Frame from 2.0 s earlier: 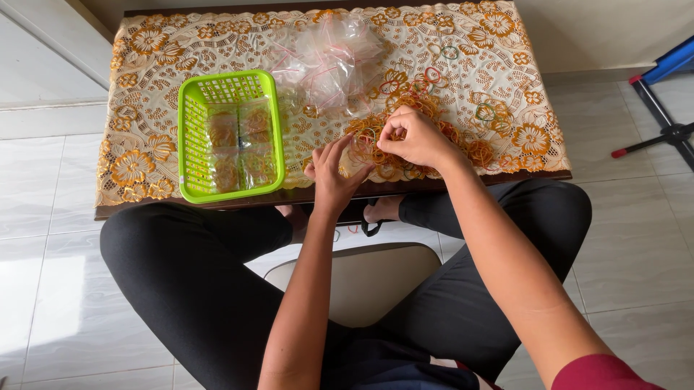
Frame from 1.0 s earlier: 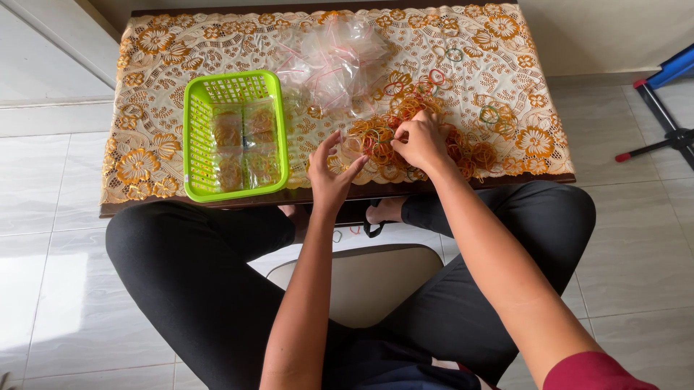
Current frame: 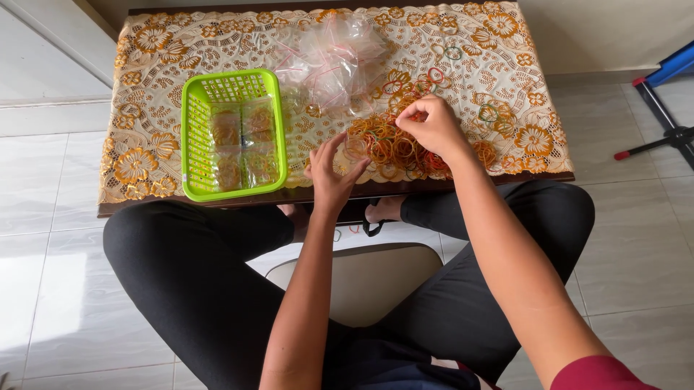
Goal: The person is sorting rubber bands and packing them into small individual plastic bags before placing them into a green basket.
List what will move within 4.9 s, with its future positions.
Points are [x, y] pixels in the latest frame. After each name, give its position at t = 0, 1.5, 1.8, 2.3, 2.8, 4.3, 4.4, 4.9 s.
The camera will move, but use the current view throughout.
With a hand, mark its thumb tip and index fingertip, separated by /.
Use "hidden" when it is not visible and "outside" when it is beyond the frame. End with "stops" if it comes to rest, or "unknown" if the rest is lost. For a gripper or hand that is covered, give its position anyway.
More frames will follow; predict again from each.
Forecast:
yellow rubber band: hidden [390, 144] [387, 141] [383, 132] [377, 134] hidden hidden hidden
right hand: [399, 121]/[402, 121] [390, 143]/[394, 144] [391, 136]/[395, 136] [387, 123]/[389, 121] [382, 127]/[383, 126] [405, 141]/[404, 140] [405, 142]/[408, 139] [407, 131]/[410, 131]

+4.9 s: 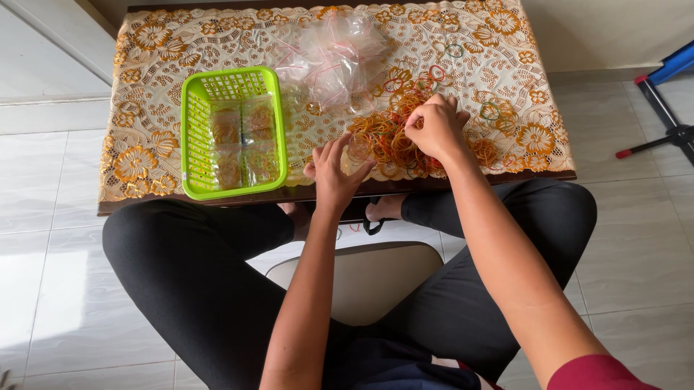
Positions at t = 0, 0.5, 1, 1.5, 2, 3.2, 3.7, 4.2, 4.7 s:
yellow rubber band: [404, 135] [405, 127] [407, 117] [410, 112] [408, 124] [410, 114] [392, 124] [378, 145] [369, 142]
right hand: [408, 128]/[411, 129] [410, 118]/[411, 118] [412, 111]/[414, 110] [413, 103]/[412, 102] [418, 112]/[416, 111] [419, 103]/[417, 107] [396, 118]/[396, 119] [380, 138]/[382, 136] [375, 136]/[371, 136]

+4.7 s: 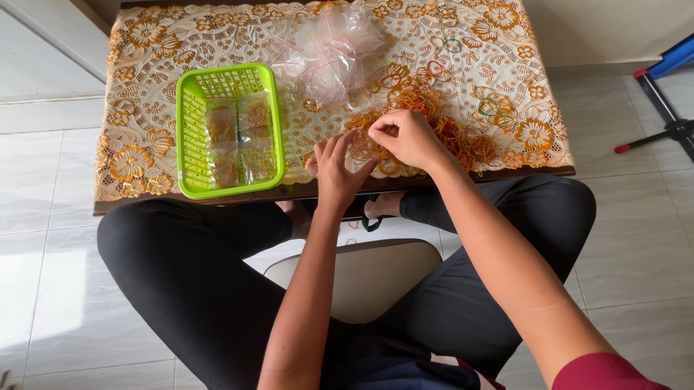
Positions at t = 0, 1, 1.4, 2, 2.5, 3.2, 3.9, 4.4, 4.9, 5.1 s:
small clear zip bag: [359, 151] [361, 151] [360, 151] [361, 150] [365, 153] [367, 146] [370, 126] [369, 130] [370, 138] [376, 141]
left hand: [378, 162]/[355, 132] [384, 162]/[361, 130] [380, 159]/[356, 131] [382, 159]/[356, 129] [388, 163]/[365, 130] [374, 140]/[373, 130] [375, 117]/[374, 117] [371, 118]/[369, 118] [380, 124]/[382, 121] [385, 129]/[385, 127]
right hand: [373, 134]/[369, 134] [373, 142]/[375, 137] [371, 124]/[372, 135] [373, 138]/[368, 137] [365, 152]/[371, 148] [375, 152]/[377, 145] [378, 127]/[379, 114] [386, 121]/[380, 118] [373, 141]/[375, 138] [375, 143]/[377, 138]

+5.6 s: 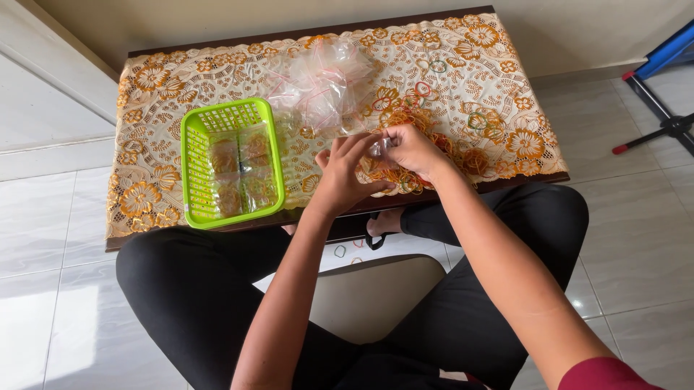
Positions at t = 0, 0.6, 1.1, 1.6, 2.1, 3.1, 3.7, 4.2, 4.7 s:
small clear zip bag: [375, 158] [361, 159] stops
yellow rubber band: hidden hidden [404, 154] [399, 145] [391, 144] [381, 154] [369, 158] hidden hidden
left hand: [392, 186]/[380, 135] [377, 165]/[364, 144] [375, 164]/[357, 145] [376, 166]/[356, 147] [375, 170]/[356, 148] [376, 171]/[360, 149] [376, 170]/[360, 148] [380, 166]/[369, 147] [371, 157]/[376, 158]
right hand: [362, 155]/[367, 149] [368, 148]/[366, 140] [407, 153]/[411, 152] [406, 144]/[406, 142] [401, 139]/[399, 136] [391, 152]/[388, 148] [379, 155]/[373, 155] [368, 157]/[371, 142] [363, 171]/[357, 157]

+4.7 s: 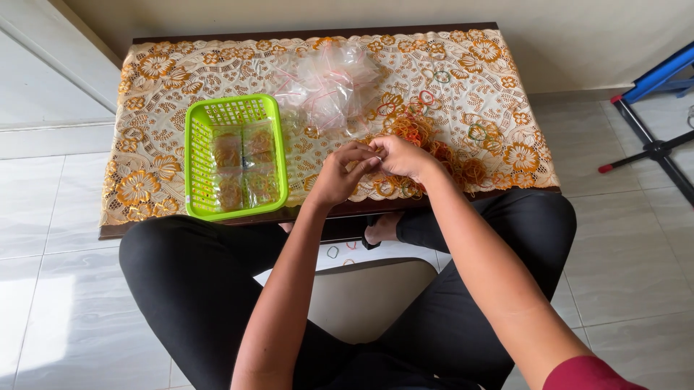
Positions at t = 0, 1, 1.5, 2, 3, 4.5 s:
left hand: [378, 160]/[383, 161] [361, 132]/[367, 133] [362, 135]/[366, 136] [367, 138]/[371, 138] [363, 135]/[367, 138] [376, 135]/[380, 144]
right hand: [367, 173]/[363, 160] [362, 144]/[359, 136] [367, 152]/[364, 147] [361, 155]/[372, 149] [361, 146]/[365, 146] [362, 149]/[365, 152]

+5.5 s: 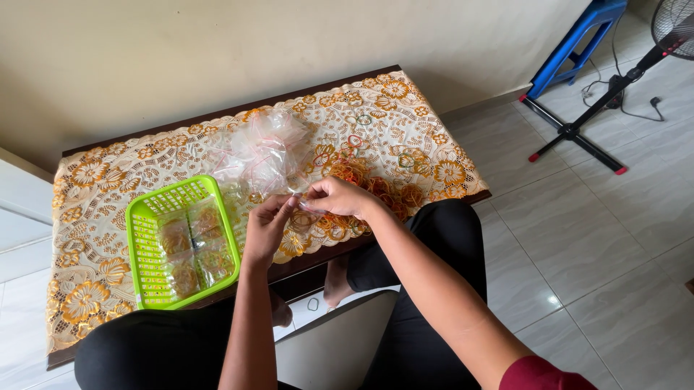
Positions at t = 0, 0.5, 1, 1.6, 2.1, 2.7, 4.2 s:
right hand: [299, 206]/[305, 210] [299, 204]/[302, 207] [303, 211]/[300, 206] [305, 213]/[303, 206] [306, 211]/[302, 206] [311, 214]/[308, 211] [312, 214]/[310, 214]

